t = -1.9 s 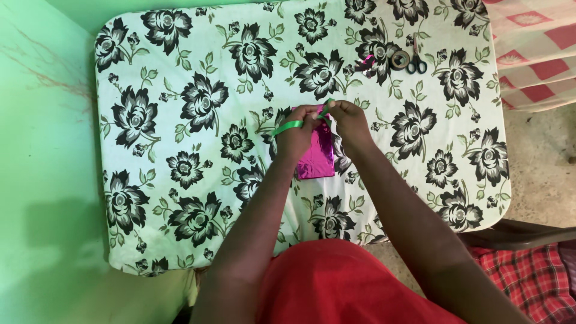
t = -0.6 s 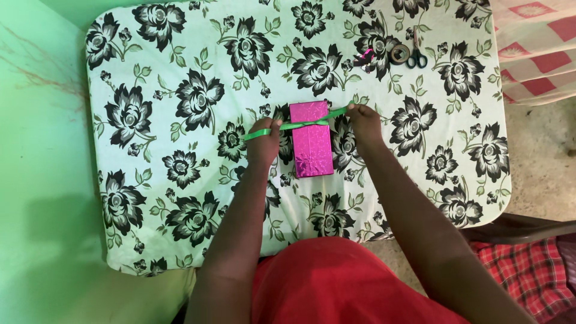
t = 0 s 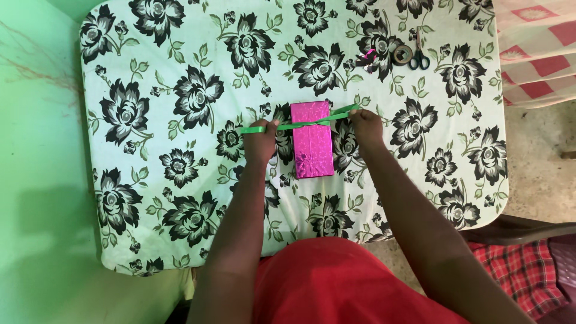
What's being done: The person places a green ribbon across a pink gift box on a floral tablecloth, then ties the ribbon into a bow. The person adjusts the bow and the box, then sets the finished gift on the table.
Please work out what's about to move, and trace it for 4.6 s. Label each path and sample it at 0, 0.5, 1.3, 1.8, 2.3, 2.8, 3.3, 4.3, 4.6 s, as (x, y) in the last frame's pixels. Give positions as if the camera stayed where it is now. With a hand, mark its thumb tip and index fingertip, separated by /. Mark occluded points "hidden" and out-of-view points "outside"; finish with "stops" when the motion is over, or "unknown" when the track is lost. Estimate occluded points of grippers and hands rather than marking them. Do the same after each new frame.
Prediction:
left hand: (276, 121)/(270, 132) (277, 138)/(265, 138) (297, 125)/(294, 139) (297, 123)/(292, 136) (294, 123)/(292, 133) (291, 123)/(288, 131) (290, 121)/(288, 125) (296, 123)/(295, 125) (295, 124)/(292, 127)
right hand: (351, 111)/(349, 118) (350, 119)/(346, 125) (329, 107)/(329, 111) (322, 108)/(326, 118) (333, 101)/(329, 108) (345, 103)/(339, 108) (343, 104)/(337, 109) (330, 116)/(334, 110) (323, 117)/(334, 108)

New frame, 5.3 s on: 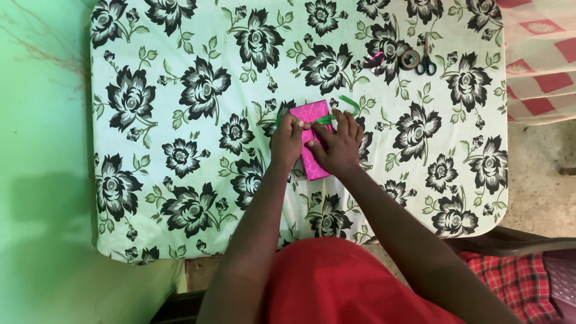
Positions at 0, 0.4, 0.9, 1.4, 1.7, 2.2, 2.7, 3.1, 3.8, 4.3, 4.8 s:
left hand: (300, 120)/(298, 125) (305, 116)/(303, 122) (288, 116)/(281, 114) (288, 139)/(282, 117) (302, 135)/(295, 122) (295, 141)/(293, 141) (285, 143)/(282, 144) (291, 142)/(288, 149) (292, 127)/(296, 132) (297, 134)/(293, 126) (293, 126)/(297, 126)

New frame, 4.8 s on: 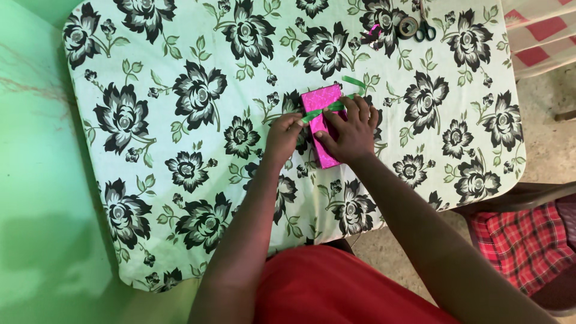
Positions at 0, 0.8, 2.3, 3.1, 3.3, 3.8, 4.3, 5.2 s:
green ribbon: (321, 112) (329, 109) (335, 106) (338, 108) (343, 112) (344, 109) (339, 110) (337, 110)
left hand: (302, 120)/(305, 119) (319, 117)/(323, 111) (329, 110)/(328, 105) (327, 112)/(324, 111) (330, 116)/(330, 113) (333, 125)/(338, 119) stops
right hand: (315, 134)/(326, 113) (316, 133)/(329, 114) (317, 133)/(329, 117) (334, 130)/(333, 114) (343, 127)/(343, 106) (355, 114)/(353, 93) (351, 109)/(352, 105) (358, 110)/(358, 104)

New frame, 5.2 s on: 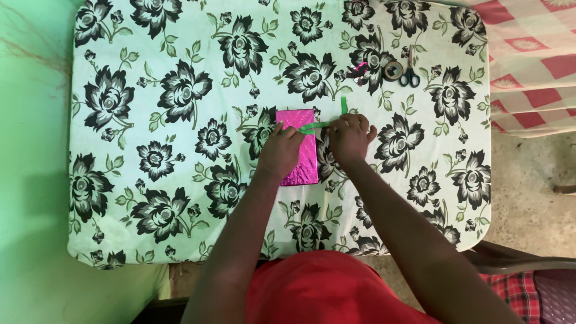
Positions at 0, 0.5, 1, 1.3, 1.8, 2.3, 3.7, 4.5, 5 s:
right hand: (330, 133)/(331, 128) (324, 134)/(323, 126) (325, 127)/(324, 124) (319, 128)/(320, 120) (321, 126)/(320, 132) (314, 139)/(312, 114) (326, 145)/(320, 140) (307, 137)/(308, 120) (304, 132)/(305, 116)

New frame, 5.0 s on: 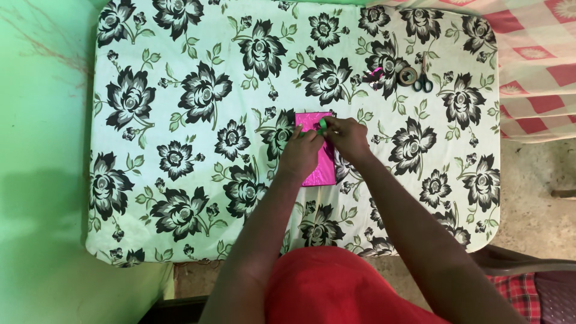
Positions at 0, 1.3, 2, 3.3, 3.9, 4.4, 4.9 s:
left hand: (316, 146)/(321, 143) (315, 147)/(322, 137) (311, 136)/(315, 134) (316, 132)/(317, 130) (316, 136)/(313, 109) (317, 133)/(315, 129) (317, 130)/(312, 131)
right hand: (326, 134)/(326, 118) (326, 134)/(324, 132) (324, 136)/(326, 135) (322, 129)/(322, 130) stops

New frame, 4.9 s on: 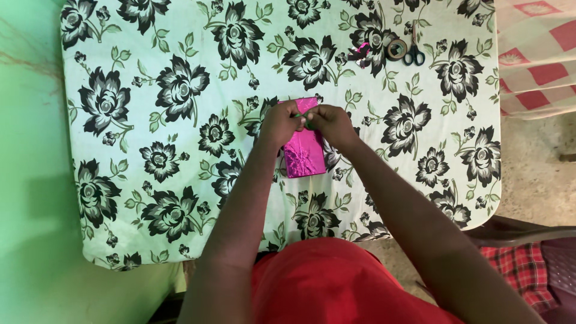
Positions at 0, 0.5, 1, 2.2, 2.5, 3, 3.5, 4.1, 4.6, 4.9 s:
left hand: (303, 120)/(298, 121) (301, 118)/(297, 118) (303, 120)/(299, 120) (302, 126)/(300, 124) (299, 127)/(300, 128) (303, 131)/(304, 124) (299, 135)/(300, 133) (299, 126)/(299, 122) (303, 127)/(301, 128) (305, 125)/(304, 118)

